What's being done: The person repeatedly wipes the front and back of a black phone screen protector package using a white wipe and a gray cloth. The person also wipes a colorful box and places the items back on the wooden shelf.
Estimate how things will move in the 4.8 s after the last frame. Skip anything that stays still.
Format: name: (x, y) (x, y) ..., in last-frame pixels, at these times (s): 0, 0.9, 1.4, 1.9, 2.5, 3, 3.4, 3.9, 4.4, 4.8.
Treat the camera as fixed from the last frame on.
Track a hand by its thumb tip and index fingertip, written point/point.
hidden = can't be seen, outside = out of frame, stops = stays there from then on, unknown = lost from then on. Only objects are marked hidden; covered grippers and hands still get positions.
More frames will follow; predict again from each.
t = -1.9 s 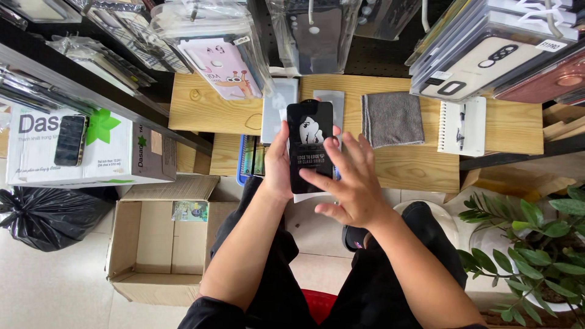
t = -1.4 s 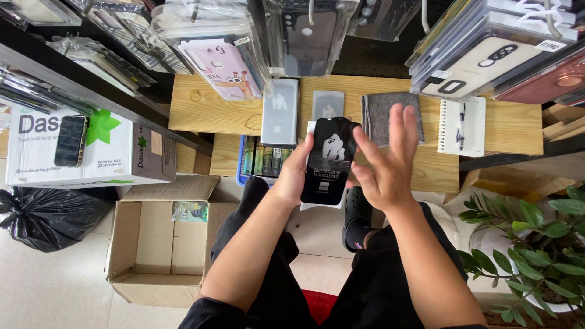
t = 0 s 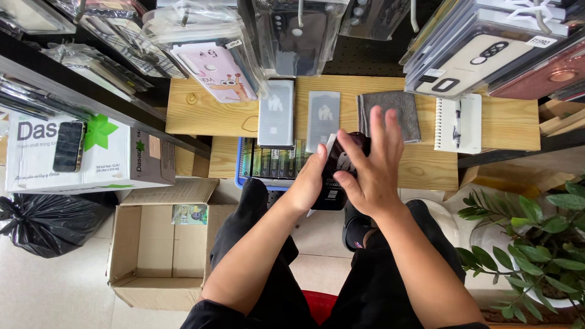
black screen protector with gorilla print: (339, 169) (326, 165) (312, 151) (300, 145) (301, 146) (298, 146) (295, 145) (302, 148) (303, 149) (319, 158)
translucent white sleeve: (329, 146) (323, 212) (316, 199) (308, 188) (310, 188) (307, 188) (306, 188) (314, 189) (314, 191) (314, 195)
left hand: (325, 143)/(355, 140) (312, 130)/(349, 145) (301, 129)/(334, 127) (282, 126)/(312, 117) (274, 124)/(298, 107) (268, 124)/(286, 104) (262, 122)/(281, 103) (271, 121)/(295, 106) (271, 120)/(307, 115) (290, 140)/(305, 112)
right hand: (334, 178)/(336, 133) (351, 178)/(352, 127) (338, 197)/(330, 153) (333, 225)/(321, 177) (313, 220)/(302, 188) (324, 214)/(311, 185) (321, 212)/(309, 181) (312, 226)/(301, 194) (312, 227)/(301, 195) (330, 222)/(313, 190)

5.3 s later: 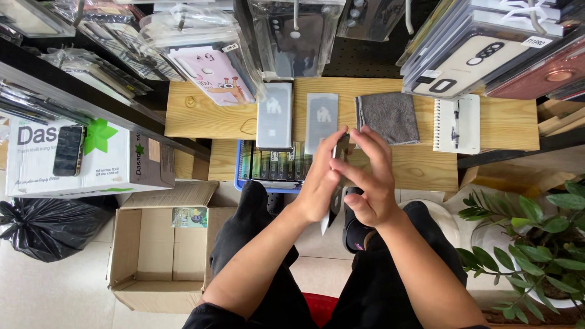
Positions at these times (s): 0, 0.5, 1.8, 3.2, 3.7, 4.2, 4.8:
black screen protector with gorilla print: (339, 172) (349, 169) (367, 168) (364, 171) (365, 168) stops
translucent white sleeve: (329, 196) (338, 178) (305, 158) (317, 161) stops
left hand: (322, 168)/(344, 127) (356, 186)/(352, 129) (296, 141)/(289, 106) (309, 145)/(319, 115) stops
right hand: (348, 201)/(330, 163) (360, 181)/(348, 137) (413, 148)/(358, 123) (402, 139)/(341, 144) (405, 138)/(340, 140) (406, 133)/(339, 138) (398, 133)/(343, 131)

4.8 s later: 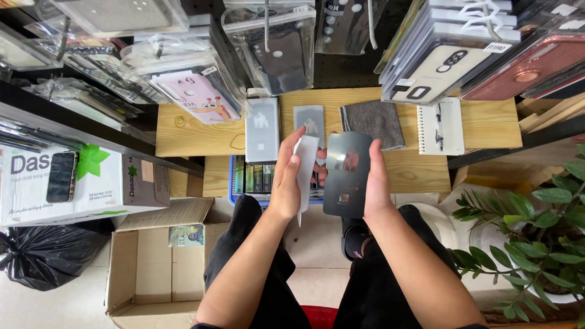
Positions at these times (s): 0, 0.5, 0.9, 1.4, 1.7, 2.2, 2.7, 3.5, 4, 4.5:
black screen protector with gorilla print: (347, 175) (344, 177) (343, 178) (340, 179) (343, 184) (340, 183) (339, 184) (342, 173) (339, 160) (339, 167)
translucent white sleeve: (306, 174) (305, 174) (305, 175) (305, 176) (306, 179) (306, 180) (305, 181) (303, 179) (318, 183) (321, 201)
left hand: (294, 157)/(304, 129) (295, 155)/(304, 129) (293, 155)/(302, 130) (293, 157)/(302, 133) (293, 160)/(302, 136) (295, 161)/(302, 136) (293, 160)/(301, 137) (292, 159)/(300, 135) (333, 168)/(323, 140) (325, 166)/(344, 168)
right hand: (378, 140)/(326, 141) (376, 144)/(325, 141) (376, 145)/(322, 144) (374, 144)/(319, 155) (375, 144)/(335, 170) (371, 149)/(332, 172) (373, 147)/(334, 170) (371, 137)/(320, 149) (353, 143)/(351, 124) (380, 142)/(360, 117)

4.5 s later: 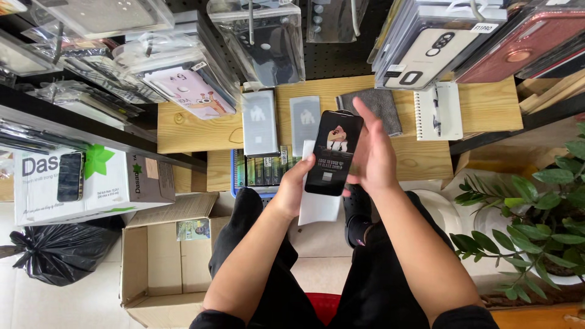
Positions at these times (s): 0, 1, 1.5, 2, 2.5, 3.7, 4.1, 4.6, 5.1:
black screen protector with gorilla print: (333, 154) (363, 156) (361, 160) (389, 143) (382, 147) (323, 171) hidden hidden hidden
translucent white sleeve: (317, 187) (312, 168) (317, 170) (325, 193) (328, 197) (321, 176) (316, 173) (302, 139) (259, 122)
left hand: (319, 153)/(339, 155) (314, 151)/(311, 152) (319, 159)/(312, 150) (328, 180)/(331, 165) (334, 185)/(338, 165) (327, 155)/(319, 153) (322, 150)/(314, 148) (294, 143)/(292, 132) (248, 131)/(238, 117)
right hand: (372, 126)/(353, 103) (402, 114)/(352, 107) (398, 125)/(346, 116) (447, 107)/(395, 91) (434, 111)/(378, 96) (345, 139)/(332, 130) (328, 155)/(322, 138) (331, 137)/(331, 130) (319, 155)/(321, 148)

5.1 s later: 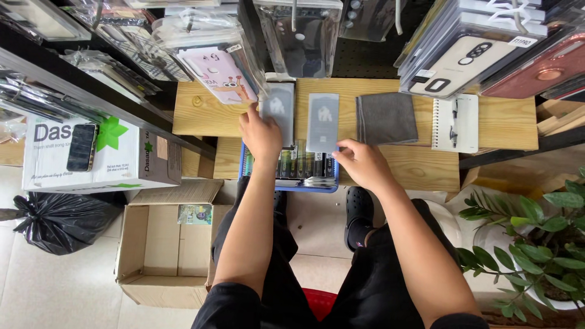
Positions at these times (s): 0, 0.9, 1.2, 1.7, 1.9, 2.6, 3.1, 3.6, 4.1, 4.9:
black screen protector with gorilla print: hidden hidden hidden hidden (315, 145) (318, 140) (356, 173) (423, 139) (353, 178) (336, 180)
black screen protector with gorilla print (second): hidden hidden hidden hidden (317, 113) (319, 115) (364, 153) (423, 139) (353, 178) (336, 180)
left hand: (265, 121)/(257, 106) (300, 125)/(281, 106) (317, 133)/(308, 125) (287, 117)/(327, 108) (292, 121)/(335, 113) (300, 121)/(340, 136) (365, 194)/(377, 183) (359, 194)/(393, 203) (332, 146)/(380, 171) (315, 149)/(369, 145)
right hand: (335, 152)/(337, 146) (333, 145)/(342, 137) (340, 160)/(338, 155) (313, 179)/(313, 181) (312, 177)/(314, 179) (337, 165)/(331, 161) (391, 168)/(354, 125) (475, 120)/(456, 91) (391, 149)/(371, 126) (383, 123)/(382, 133)

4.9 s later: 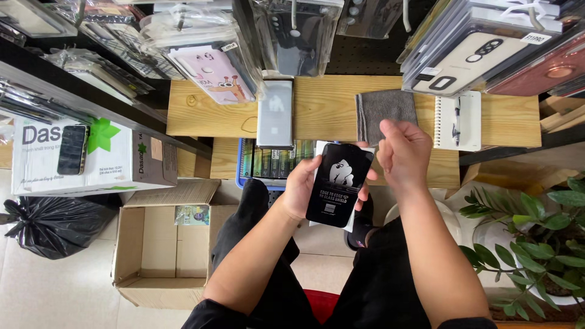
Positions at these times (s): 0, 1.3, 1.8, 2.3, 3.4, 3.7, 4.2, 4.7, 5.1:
black screen protector with gorilla print: (338, 185) (315, 160) (299, 150) (330, 168) (302, 155) (310, 160) (327, 172) (331, 172) (340, 178)
black screen protector with gorilla print (second): (338, 185) (315, 160) (299, 150) (330, 168) (302, 155) (310, 160) (327, 172) (331, 172) (340, 178)
left hand: (317, 153)/(372, 148) (290, 129)/(330, 129) (269, 121)/(315, 114) (308, 139)/(341, 143) (274, 125)/(319, 118) (285, 125)/(329, 125) (309, 128)/(355, 137) (319, 139)/(353, 148) (323, 138)/(359, 147)
right hand: (385, 123)/(385, 134) (311, 211)/(301, 173) (308, 225)/(289, 191) (330, 180)/(339, 133) (319, 215)/(302, 183) (331, 193)/(329, 152) (325, 204)/(309, 171) (346, 183)/(351, 134) (334, 188)/(326, 145)

